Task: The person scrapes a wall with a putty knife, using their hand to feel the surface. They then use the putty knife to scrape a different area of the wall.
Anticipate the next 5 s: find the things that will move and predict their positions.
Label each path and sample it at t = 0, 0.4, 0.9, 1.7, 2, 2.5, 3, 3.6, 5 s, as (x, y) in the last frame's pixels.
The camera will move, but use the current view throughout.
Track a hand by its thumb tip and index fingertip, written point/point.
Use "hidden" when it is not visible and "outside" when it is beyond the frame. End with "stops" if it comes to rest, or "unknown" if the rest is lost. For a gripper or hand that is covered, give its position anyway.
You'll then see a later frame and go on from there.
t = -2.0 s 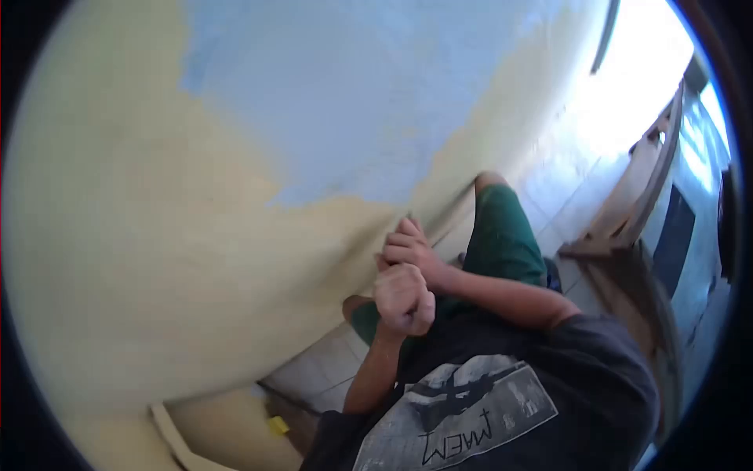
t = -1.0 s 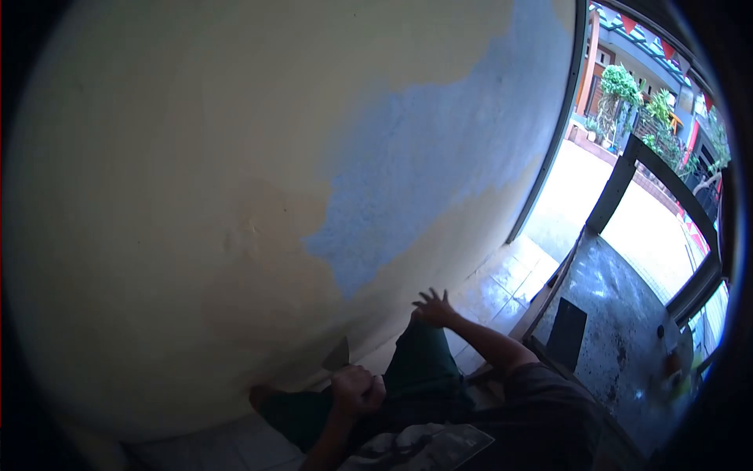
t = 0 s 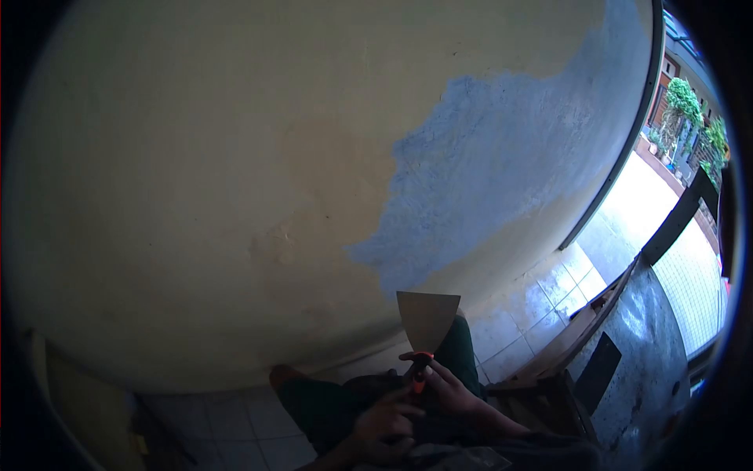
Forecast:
putty knife with black and orange handle: (425, 340) (375, 307) (364, 297) (361, 292) (362, 290) (364, 294) (361, 296) (355, 298) (362, 295)
left hand: (415, 441)/(406, 427) (361, 305)/(383, 297) (354, 283)/(375, 285) (351, 282)/(375, 283) (353, 280)/(378, 281) (351, 282)/(377, 287) (351, 284)/(374, 285) (345, 285)/(370, 291) (354, 282)/(375, 282)
right hand: (427, 366)/(405, 359) (399, 336)/(388, 347) (379, 325)/(380, 349) (381, 321)/(377, 347) (385, 321)/(379, 344) (383, 325)/(377, 344) (380, 326)/(375, 347) (374, 324)/(370, 350) (383, 322)/(376, 346)

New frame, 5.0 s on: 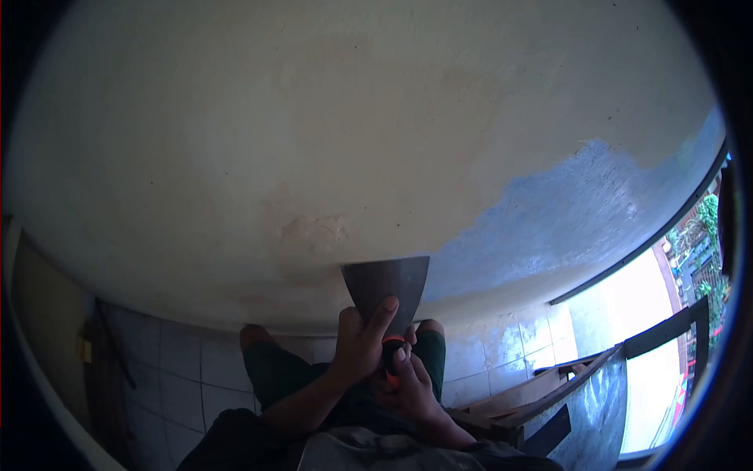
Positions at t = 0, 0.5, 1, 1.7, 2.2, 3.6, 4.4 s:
putty knife with black and orange handle: (391, 312) (399, 306) (399, 306) (405, 308) (415, 310) (407, 311) (397, 313)
left hand: (391, 299)/(409, 303) (401, 291)/(420, 297) (399, 293)/(418, 298) (402, 296)/(425, 299) (409, 296)/(434, 298) (397, 295)/(426, 298) (383, 296)/(415, 302)
right hand: (402, 347)/(384, 368) (408, 345)/(389, 366) (408, 343)/(390, 367) (420, 348)/(402, 364) (431, 348)/(416, 364) (420, 357)/(412, 367) (399, 363)/(402, 353)

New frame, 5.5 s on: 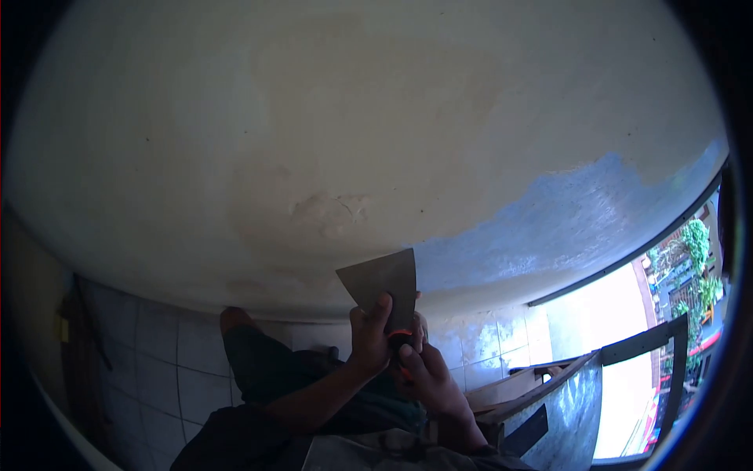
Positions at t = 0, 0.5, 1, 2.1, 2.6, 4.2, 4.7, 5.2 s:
putty knife with black and orange handle: (393, 310) (395, 312) (389, 312) (432, 338) (445, 328) hidden (420, 318) (421, 311)
left hand: (379, 292)/(413, 294) (378, 296)/(415, 296) (376, 297)/(410, 299) (350, 350)/(350, 312) unknown
right hand: (394, 357)/(401, 341) (409, 352)/(402, 360) (400, 356)/(397, 364) (429, 373)/(419, 369) (425, 364)/(418, 359) unknown

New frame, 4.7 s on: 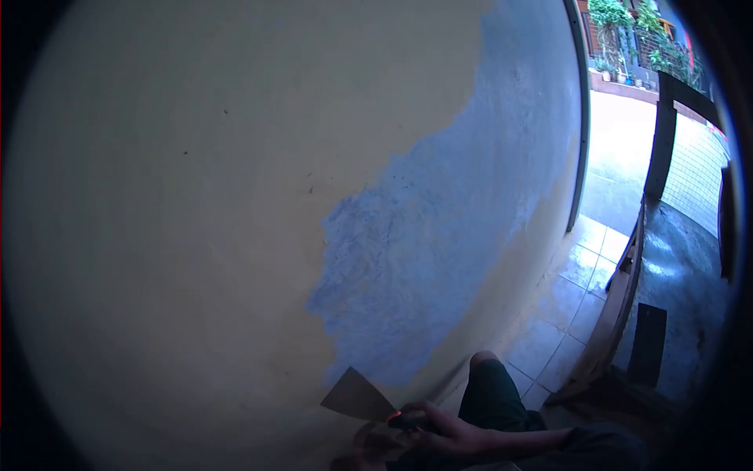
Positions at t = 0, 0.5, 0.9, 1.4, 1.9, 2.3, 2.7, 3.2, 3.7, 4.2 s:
putty knife with black and orange handle: (379, 409) (367, 407) (373, 400) (372, 398) (383, 405) (390, 390) (403, 377) (385, 376) (382, 370) (375, 374)
left hand: (334, 443)/(353, 427) (338, 412)/(368, 386) (346, 400)/(369, 377) (344, 400)/(370, 376) (353, 408)/(377, 384) (362, 392)/(374, 369) (380, 382)/(397, 354) (369, 385)/(387, 358) stops
right hand: (414, 436)/(403, 412) (406, 439)/(394, 414) (416, 425)/(405, 394) (409, 424)/(401, 401) (430, 433)/(419, 406) (491, 360)/(499, 383) (537, 390)/(508, 400) (520, 408)/(497, 407) (513, 405)/(490, 406) (514, 403)/(489, 405)

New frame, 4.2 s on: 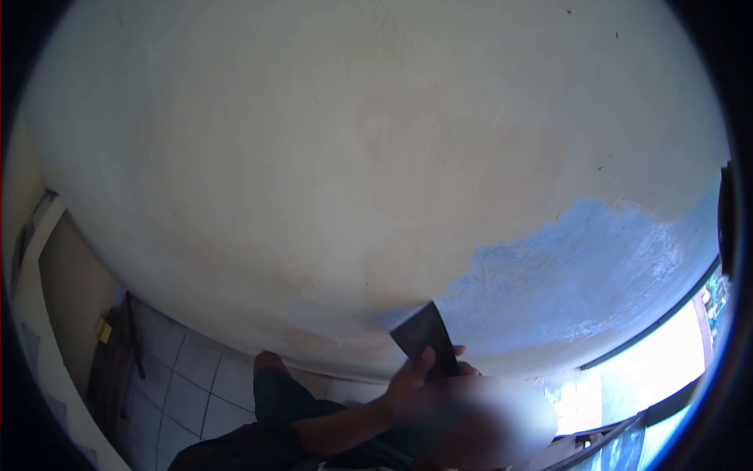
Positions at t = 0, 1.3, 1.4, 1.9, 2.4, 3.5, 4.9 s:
putty knife with black and orange handle: (434, 353) (435, 358) (438, 361) (445, 361) (440, 356) (428, 361) (417, 362)
left hand: (417, 353)/(461, 349) (415, 350)/(460, 350) (415, 349)/(461, 351) (422, 351)/(468, 351) (420, 346)/(466, 345) (411, 352)/(453, 355) (402, 357)/(442, 369)
right hand: outside/(487, 458) outside/(469, 460) outside/(472, 468) outside/(476, 459) outside/(482, 455) outside/(473, 457) outside/(462, 461)

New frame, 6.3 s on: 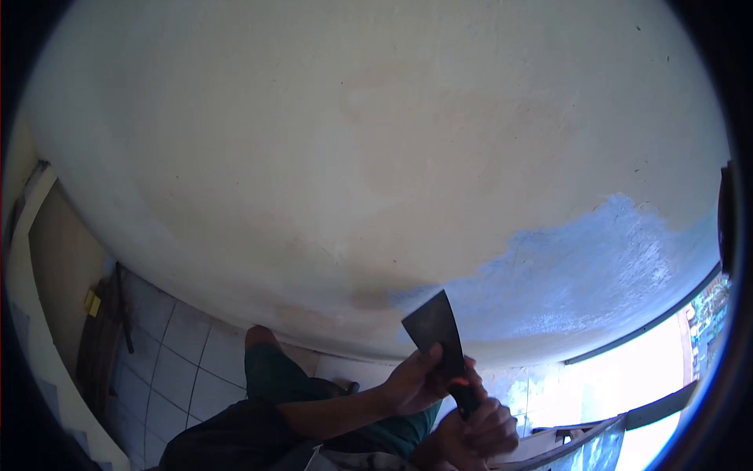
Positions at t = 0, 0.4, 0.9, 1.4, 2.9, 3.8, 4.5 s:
putty knife with black and orange handle: (446, 351) (442, 353) (442, 344) (437, 341) (450, 344) (389, 355) (402, 348)
left hand: (421, 341)/(462, 359) (422, 341)/(463, 361) (420, 338)/(463, 353) (422, 337)/(465, 352) (431, 342)/(474, 360) (361, 336)/(394, 343) (378, 330)/(410, 328)
right hand: outside/(475, 449) outside/(475, 449) (512, 461)/(484, 439) (514, 468)/(484, 441) (510, 461)/(483, 444) (403, 411)/(422, 387) (415, 401)/(428, 386)

